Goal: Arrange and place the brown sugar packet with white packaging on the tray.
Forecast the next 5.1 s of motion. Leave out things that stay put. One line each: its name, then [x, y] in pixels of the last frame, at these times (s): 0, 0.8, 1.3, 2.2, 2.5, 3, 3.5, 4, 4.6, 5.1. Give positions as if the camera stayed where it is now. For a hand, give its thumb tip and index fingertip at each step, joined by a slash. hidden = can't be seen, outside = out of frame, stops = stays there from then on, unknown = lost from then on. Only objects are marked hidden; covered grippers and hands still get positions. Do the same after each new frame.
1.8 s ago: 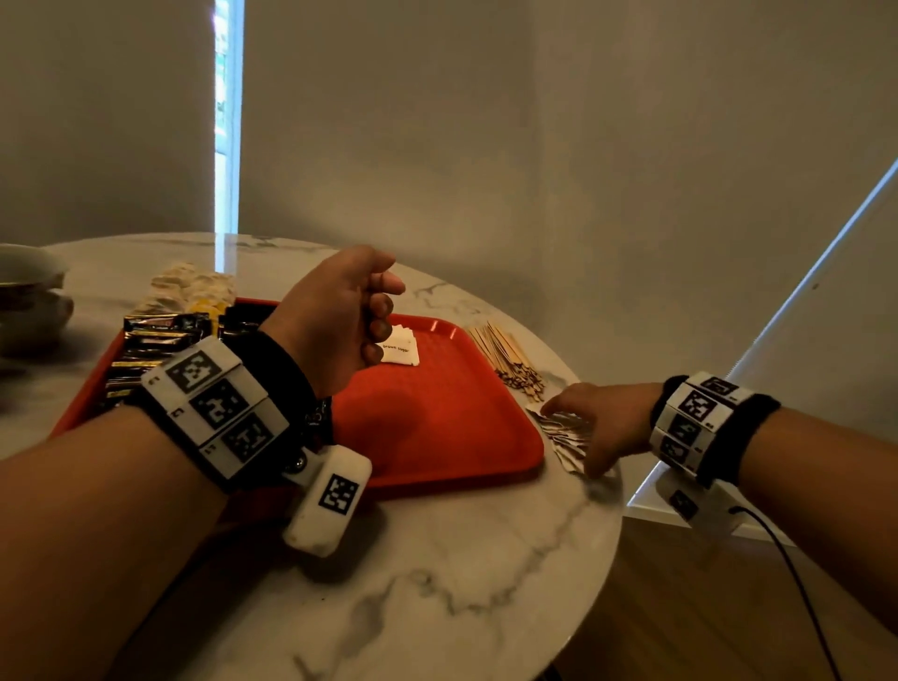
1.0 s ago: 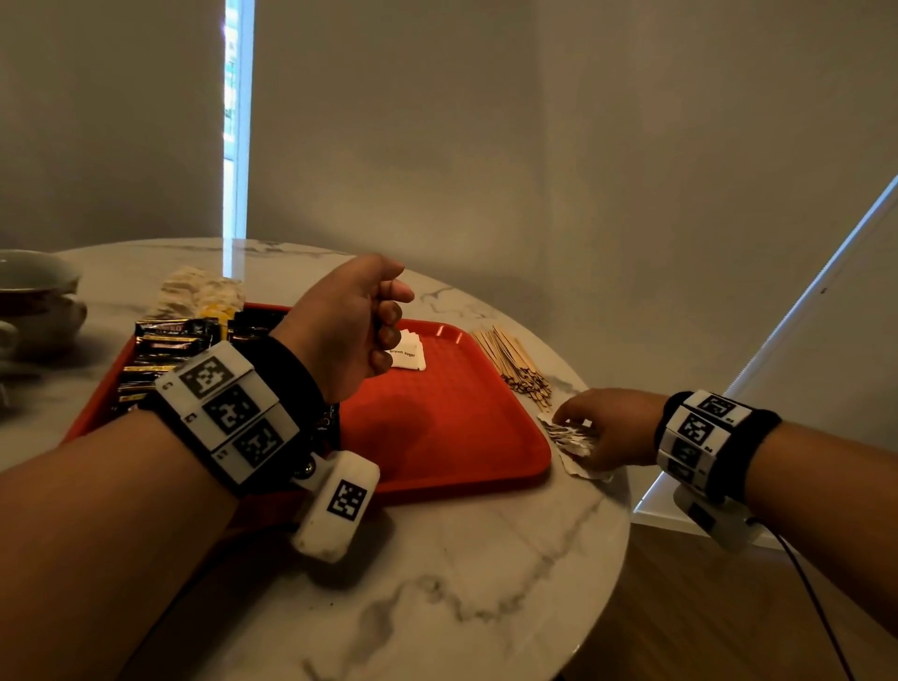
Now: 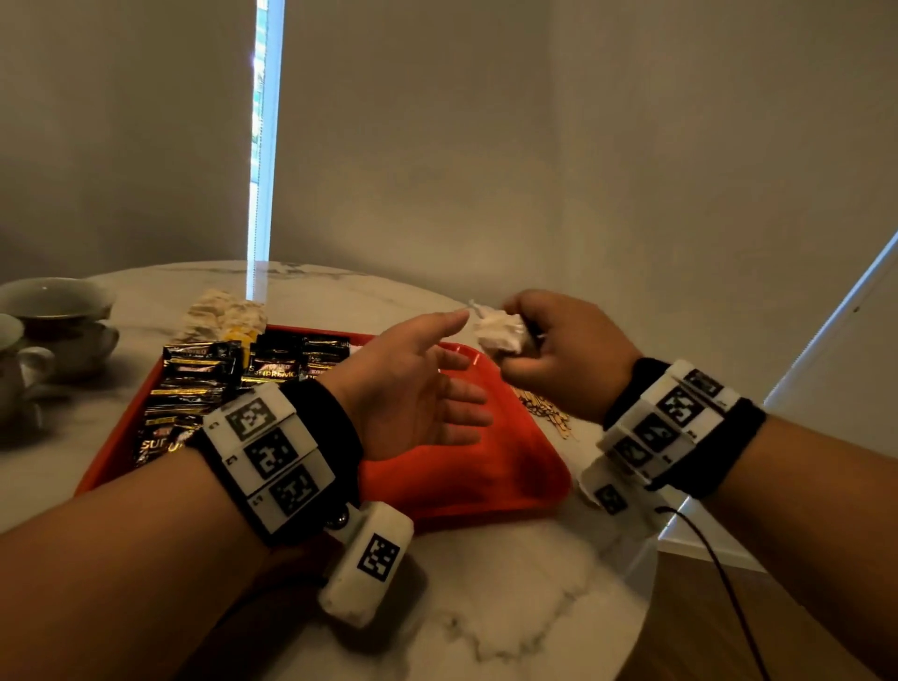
bunch of white brown sugar packets: [500, 331] [447, 375] [450, 356] [410, 336] [380, 323] [364, 343] [379, 342] [383, 344] [369, 361] [341, 338]
white brown sugar packet: hidden hidden hidden [545, 355] [411, 297] hidden hidden hidden hidden hidden
left hand: [468, 313]/[490, 367] [468, 346]/[496, 350] [473, 341]/[497, 328] [413, 322]/[434, 311] [387, 302]/[417, 297] [384, 308]/[407, 319] [390, 322]/[411, 326] [390, 311]/[423, 334] [388, 339]/[413, 338] [360, 315]/[369, 291]
right hand: [493, 361]/[493, 327] [430, 401]/[411, 326] [440, 399]/[448, 282] [557, 359]/[551, 348] [425, 299]/[413, 288] [381, 330]/[391, 308] [366, 361]/[357, 307] [358, 359]/[350, 298] [354, 388]/[359, 292] [372, 328]/[379, 330]

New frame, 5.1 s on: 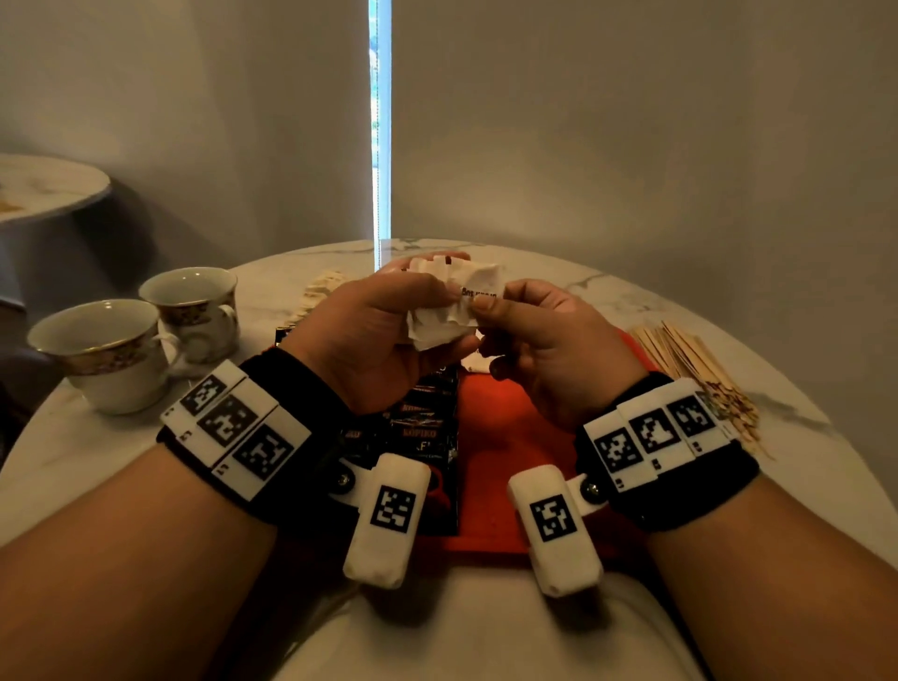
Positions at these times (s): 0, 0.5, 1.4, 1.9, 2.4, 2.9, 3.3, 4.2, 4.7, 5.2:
bunch of white brown sugar packets: [436, 317] [428, 302] [434, 325] [429, 331] [431, 323] [415, 298] [427, 307] [427, 309] [430, 311] [438, 327]
white brown sugar packet: [476, 288] [528, 300] [486, 302] [484, 309] [490, 296] [522, 336] [492, 352] [489, 355] stops
left hand: [455, 289]/[470, 258] [436, 291]/[447, 260] [461, 270]/[462, 269] [456, 268]/[457, 276] [459, 272]/[460, 275] [431, 250]/[418, 271] [444, 258]/[440, 271] [444, 264]/[438, 276] [448, 269]/[442, 276] [443, 300]/[467, 269]
right hand: [473, 304]/[481, 307] [512, 298]/[516, 278] [503, 271]/[488, 285] [502, 280]/[483, 288] [503, 295]/[499, 282] [532, 346]/[522, 336] [519, 360]/[506, 348] [519, 342]/[513, 347] [517, 331]/[511, 349] [535, 268]/[519, 288]

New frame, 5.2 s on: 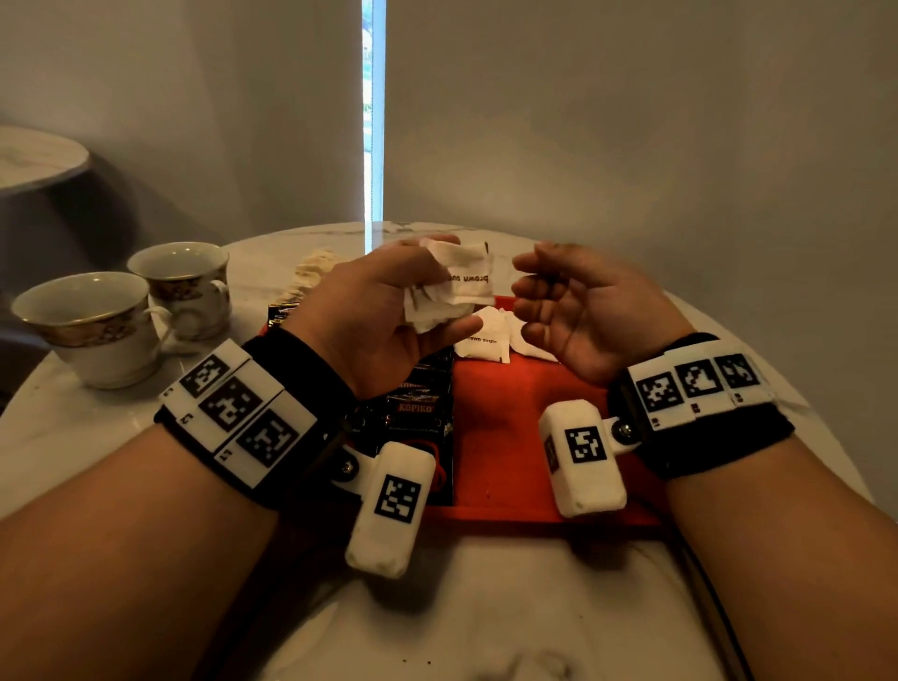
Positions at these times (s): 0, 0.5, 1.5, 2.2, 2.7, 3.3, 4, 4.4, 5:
bunch of white brown sugar packets: [435, 305] [439, 306] [436, 314] [425, 299] [429, 296] [420, 291] stops
white brown sugar packet: [464, 272] [482, 263] [491, 290] [480, 280] [486, 277] [552, 329] [543, 347] [532, 343] [529, 340]
left hand: [441, 278]/[464, 247] [453, 269]/[463, 249] [468, 262]/[464, 268] [448, 252]/[443, 252] [445, 250]/[447, 246] [438, 240]/[439, 243] stops
right hand: [532, 248]/[516, 267] [493, 283]/[498, 279] [492, 257]/[483, 263] [503, 260]/[496, 262] [507, 260]/[507, 259] [570, 320]/[558, 325] [562, 313]/[562, 327] [548, 308]/[545, 322] [537, 299]/[531, 332]

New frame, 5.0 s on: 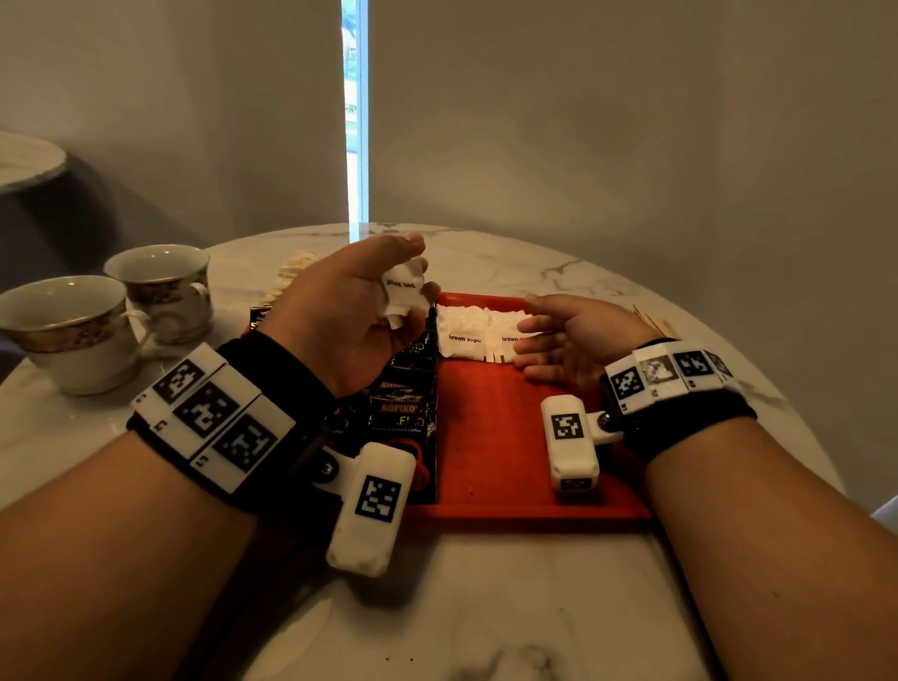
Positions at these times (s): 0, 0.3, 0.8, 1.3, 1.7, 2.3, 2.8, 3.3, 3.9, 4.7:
bunch of white brown sugar packets: [403, 289] [412, 301] [414, 300] [414, 299] [408, 297] [410, 309] [402, 304] [403, 305] [399, 296] [405, 300]
white brown sugar packet: hidden [425, 278] [454, 253] [467, 256] [478, 268] [460, 290] [451, 287] [453, 287] [481, 269] [464, 342]
left hand: [423, 241]/[419, 248] [422, 273]/[441, 250] [438, 266]/[446, 238] [431, 259]/[442, 243] [414, 260]/[433, 249] [443, 267]/[445, 265] [431, 256]/[429, 249] [431, 253]/[429, 249] [418, 250]/[418, 244] [422, 250]/[423, 249]
right hand: [520, 298]/[515, 331] [528, 281]/[521, 307] [477, 273]/[467, 279] [471, 280]/[463, 277] [487, 273]/[473, 258] [466, 270]/[464, 268] [472, 268]/[474, 267] [480, 274]/[484, 263] [497, 279]/[507, 273] [492, 343]/[480, 338]

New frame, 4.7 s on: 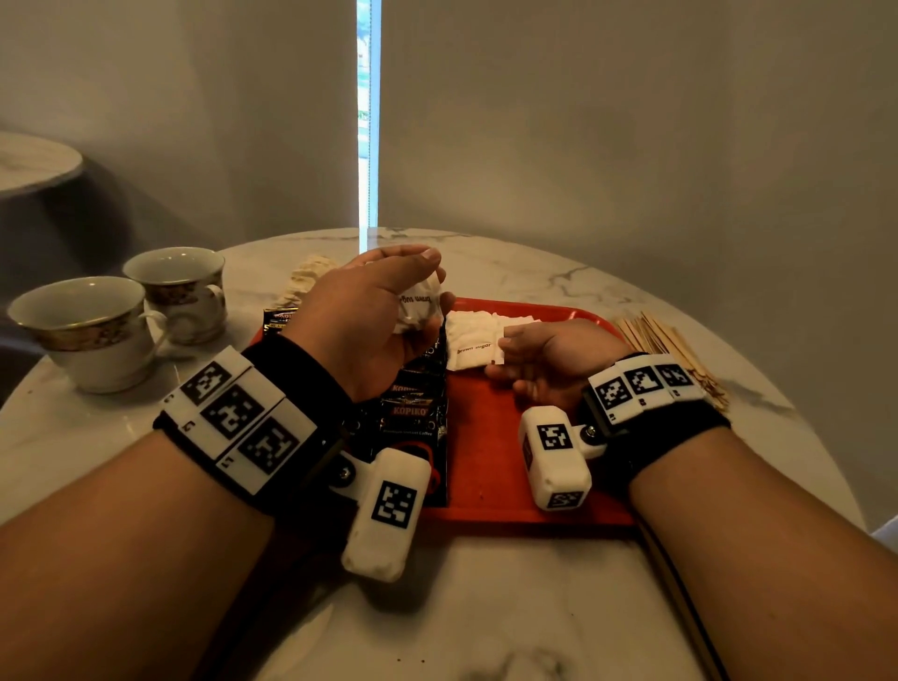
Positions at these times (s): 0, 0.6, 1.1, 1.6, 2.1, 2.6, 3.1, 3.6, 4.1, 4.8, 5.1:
bunch of white brown sugar packets: [418, 305] [416, 300] [420, 299] [418, 308] [417, 303] [423, 320] [426, 330] [416, 320] [415, 310] stops
white brown sugar packet: hidden hidden hidden [474, 270] [487, 272] [477, 299] [464, 294] [459, 296] [464, 296] [556, 285] [538, 344]
left hand: [436, 256]/[437, 255] [435, 246]/[432, 260] [425, 278]/[444, 262] [449, 274]/[454, 248] [442, 252]/[445, 252] [453, 293]/[464, 278] [468, 281]/[470, 281] [449, 256]/[455, 274] [446, 264]/[453, 255] [442, 260]/[447, 255] [438, 259]/[445, 256]
right hand: [502, 348]/[490, 343] [510, 306]/[508, 323] [499, 313]/[486, 341] [494, 273]/[481, 284] [501, 279]/[498, 269] [480, 285]/[478, 266] [477, 284]/[477, 275] [487, 278]/[482, 282] [494, 279]/[493, 280] [571, 283]/[565, 286] [548, 334]/[541, 338]

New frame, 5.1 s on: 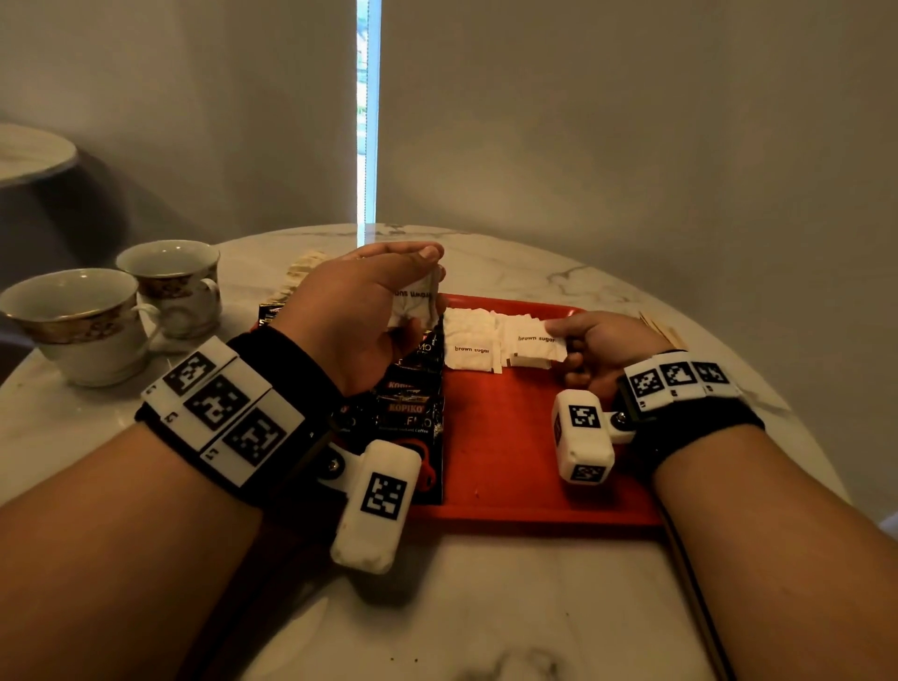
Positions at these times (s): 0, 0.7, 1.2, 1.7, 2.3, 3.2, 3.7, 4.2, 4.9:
bunch of white brown sugar packets: [413, 302] [414, 304] [413, 300] [416, 311] [412, 303] [418, 323] [410, 313] [408, 305] [407, 303]
white brown sugar packet: [536, 341] [530, 356] [519, 360] [519, 360] [519, 360] [519, 360] [519, 360] [519, 360] hidden
white brown sugar packet: hidden hidden hidden [468, 272] [492, 262] [477, 302] [466, 300] [475, 291] [474, 358]
left hand: [436, 255]/[443, 251] [439, 256]/[446, 253] [418, 265]/[449, 259] [445, 280]/[451, 258] [440, 252]/[442, 257] [458, 273]/[462, 278] [446, 255]/[445, 274] [436, 247]/[445, 266] [428, 246]/[445, 263]
right hand: [546, 332]/[538, 336] [544, 344]/[537, 347] [548, 327]/[546, 331] [517, 248]/[502, 270] [491, 286]/[477, 275] [466, 276]/[467, 276] [488, 278]/[496, 281] [496, 278]/[502, 274] [499, 347]/[488, 346]

